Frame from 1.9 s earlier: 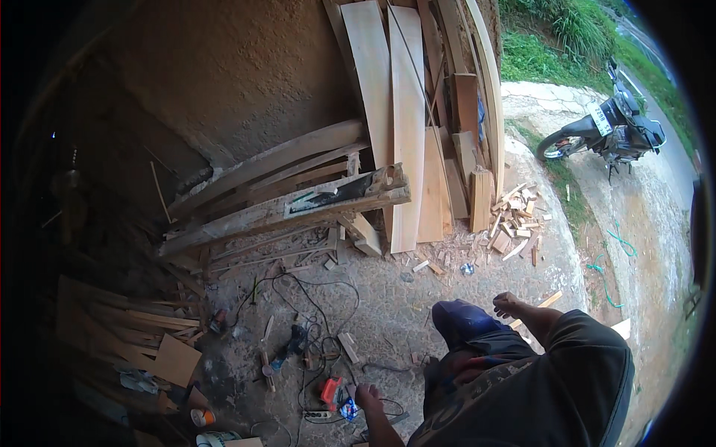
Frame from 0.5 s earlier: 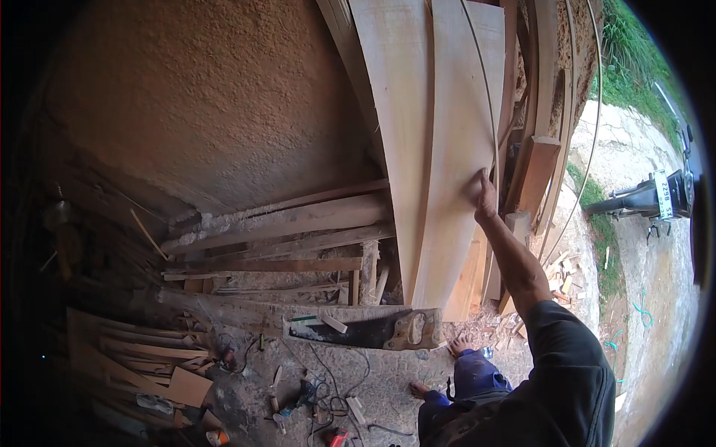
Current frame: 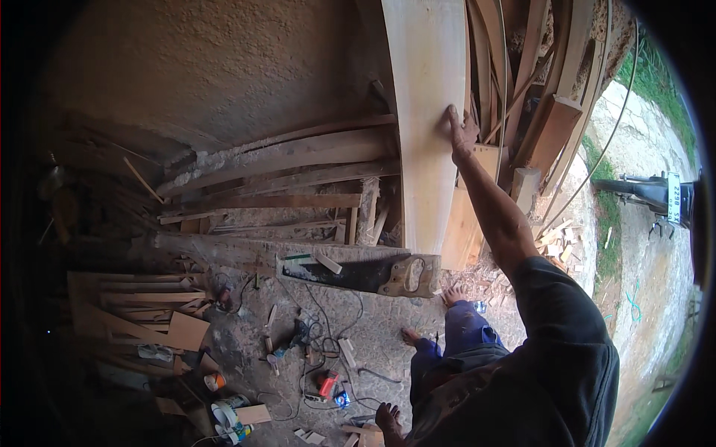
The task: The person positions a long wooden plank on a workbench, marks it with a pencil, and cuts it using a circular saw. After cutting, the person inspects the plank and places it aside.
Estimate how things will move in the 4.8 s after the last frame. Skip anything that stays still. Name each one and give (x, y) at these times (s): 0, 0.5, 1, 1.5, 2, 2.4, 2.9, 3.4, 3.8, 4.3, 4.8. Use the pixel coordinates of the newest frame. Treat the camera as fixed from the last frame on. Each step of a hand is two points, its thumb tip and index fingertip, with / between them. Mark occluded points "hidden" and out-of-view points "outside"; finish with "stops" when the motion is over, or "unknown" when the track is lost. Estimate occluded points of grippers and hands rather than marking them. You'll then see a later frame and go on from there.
wide pale wooden plank: (428, 117) (435, 140) (480, 183) (263, 291) (256, 286) (237, 282) (236, 279) (236, 263) (224, 255) (221, 262) (231, 261)
green pencil: (296, 257) (296, 257) (296, 257) (296, 257) (296, 257) (296, 257) (296, 257) (306, 237) (292, 239) (288, 247) (296, 229)
left hand: (382, 405)/(383, 404) (397, 400)/(396, 396) (388, 313)/(385, 303) (368, 282)/(377, 267) (264, 282)/(283, 275) (256, 287)/(268, 281) (254, 300)/(269, 289) (251, 281)/(266, 269) (262, 268)/(274, 271) (260, 275)/(265, 276) (262, 275)/(266, 276)
right hand: (446, 110)/(458, 114) (456, 124)/(455, 121) (523, 122)/(509, 117) (279, 260)/(278, 204) (422, 275)/(439, 260) (314, 265)/(331, 258) (302, 241)/(307, 237) (321, 242)/(320, 235) (301, 245)/(303, 241) (301, 250)/(308, 247) (309, 231)/(317, 229)

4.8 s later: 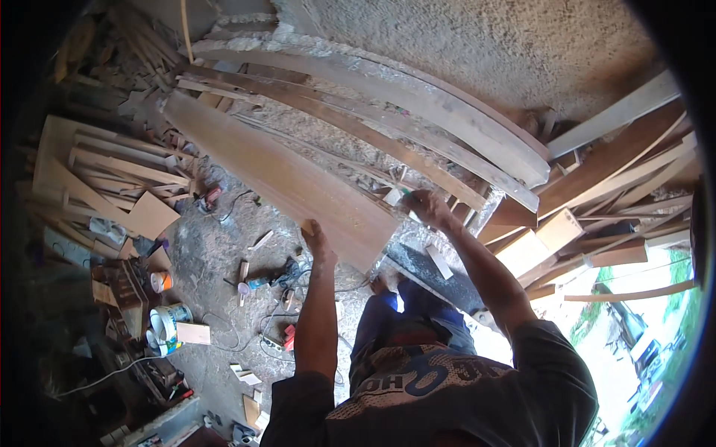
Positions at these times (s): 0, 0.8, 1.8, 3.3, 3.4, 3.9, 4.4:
wide pale wooden plank: (289, 181) (280, 173) (276, 170) (275, 167) (274, 171) (284, 167) (270, 170)
green pencil: (407, 193) (466, 160) (428, 191) (452, 158) (454, 164) (457, 190) (444, 208)
long grey-brown wooden strip: (397, 121) (397, 121) (397, 121) (354, 100) (353, 104) (374, 129) (327, 130)
long brown wooden strip: (352, 125) (352, 125) (316, 120) (331, 136) stops
left hand: (319, 216)/(312, 213) (330, 221)/(311, 220) (331, 220)/(315, 221) (330, 220)/(311, 221) (329, 222)/(312, 222) (331, 219)/(313, 220) (306, 185)/(289, 177)
right hand: (413, 201)/(419, 202) (461, 162)/(465, 146) (435, 197)/(434, 183) (465, 157)/(452, 138) (470, 164)/(459, 142) (469, 193)/(464, 166) (466, 213)/(458, 191)

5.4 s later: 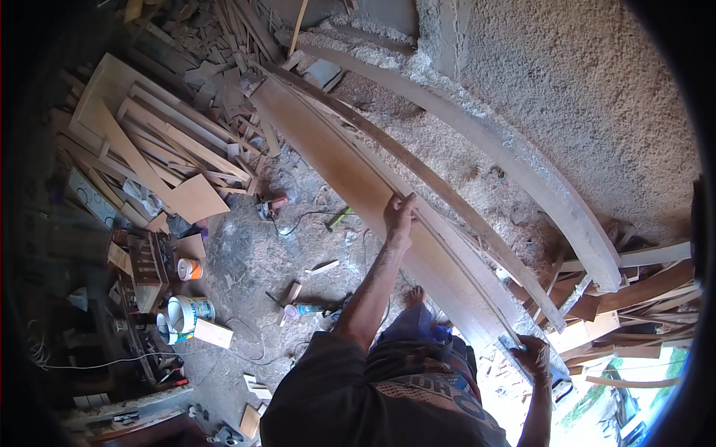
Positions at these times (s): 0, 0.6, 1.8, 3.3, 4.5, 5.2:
long grey-brown wooden strip: (408, 203) (429, 242) (378, 184) (408, 226) (372, 183) (369, 176)
left hand: (413, 195)/(408, 196) (405, 194)/(361, 195) (346, 134)/(312, 141) (342, 132)/(331, 141) (339, 131)/(311, 133) (337, 131)/(307, 131)
right hand: (511, 354)/(520, 336) (503, 337)/(520, 319) (506, 339)/(522, 317) (509, 332)/(516, 324) (506, 342)/(521, 325) (512, 343)/(525, 324)

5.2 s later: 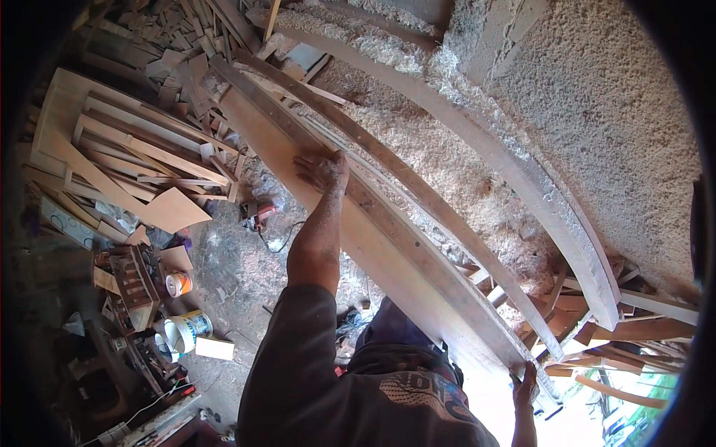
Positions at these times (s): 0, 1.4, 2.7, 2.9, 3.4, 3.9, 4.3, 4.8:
green pencil: hidden (261, 79) (352, 165) (455, 267) (458, 267) (455, 259) (488, 305) (518, 349)
long grey-brown wooden strip: (380, 215) (251, 101) (292, 123) (359, 184) (397, 257) (472, 289) (465, 293) (485, 322)
left hand: (337, 153)/(298, 154) (340, 166)/(322, 147) (336, 164)/(318, 144) (330, 160)/(314, 143) (302, 144)/(295, 128) (446, 306)/(447, 276) (449, 304)/(443, 271) (443, 300)/(433, 269)
right hand: (515, 376)/(529, 362) (261, 77)/(263, 77) (356, 169)/(358, 167) (451, 273)/(451, 268) (455, 276)/(458, 267) (454, 272)/(454, 262) (453, 269)/(454, 268) (520, 356)/(522, 355)

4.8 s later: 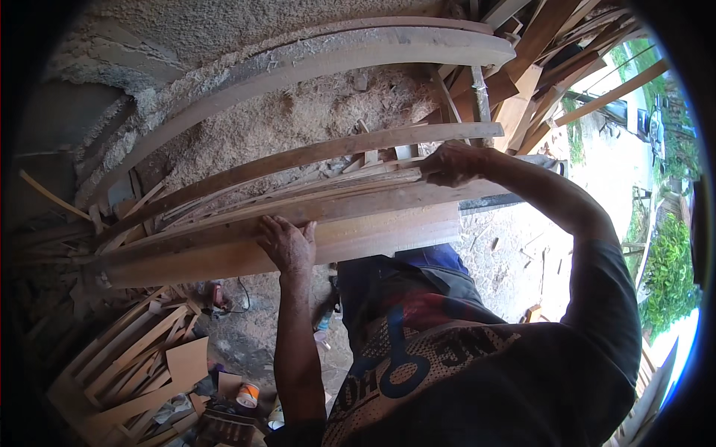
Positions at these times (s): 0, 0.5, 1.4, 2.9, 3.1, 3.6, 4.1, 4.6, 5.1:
wide pale wooden plank: (324, 240) (324, 240) (308, 229) (297, 235) (321, 232) (319, 229) (322, 229) (323, 230) (328, 229)
green pencil: (421, 179) (421, 143) (420, 95) (429, 163) (427, 164) (435, 160) (445, 164) (448, 212) (477, 186)
long grey-brown wooden strip: (330, 208) (309, 207) (318, 133) (283, 137) stops
left hand: (310, 224)/(272, 217) (305, 217)/(268, 215) (353, 253)/(341, 256) (389, 243)/(390, 240) (389, 246)/(391, 242) (393, 243)/(393, 241) (459, 243)/(459, 240) (415, 237)/(416, 229) (408, 237)/(412, 227)
right hand: (431, 181)/(433, 178) (468, 196)/(463, 165) (425, 128)/(417, 109) (428, 176)/(426, 177) (429, 177)/(426, 178) (436, 179)/(432, 173) (446, 203)/(441, 184) (467, 234)/(463, 228) (492, 209)/(486, 199)

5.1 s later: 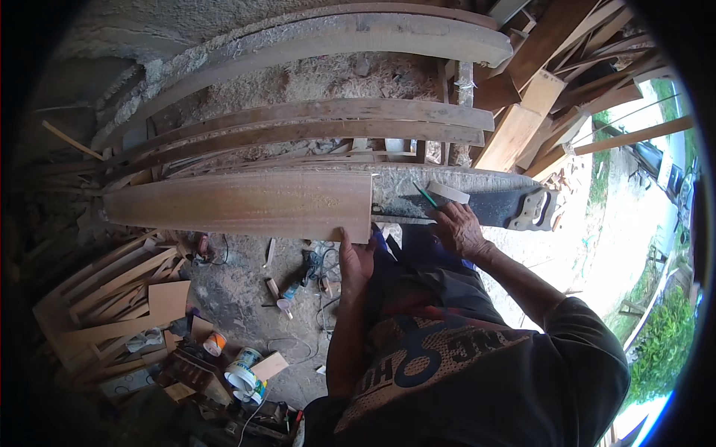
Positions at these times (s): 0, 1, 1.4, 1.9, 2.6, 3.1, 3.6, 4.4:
wide pale wooden plank: (257, 205) (170, 206) (164, 202) (156, 201) (155, 200) (155, 204) (173, 205) (246, 199)
green pencil: (426, 196) (247, 151) (190, 164) (195, 160) (193, 162) (190, 163) (187, 166) (238, 138)
left hand: (343, 230)/(355, 221) (185, 235)/(190, 233) (154, 217)/(156, 211) (156, 216)/(158, 211) (155, 217)/(159, 214) (153, 218)/(156, 214) (152, 221)/(155, 216) (207, 177)/(205, 170)
right hand: (439, 225)/(432, 211) (254, 181)/(247, 165) (196, 184)/(194, 173) (202, 181)/(199, 171) (198, 183)/(196, 172) (195, 185)/(193, 174) (192, 188)/(190, 177) (236, 161)/(235, 148)

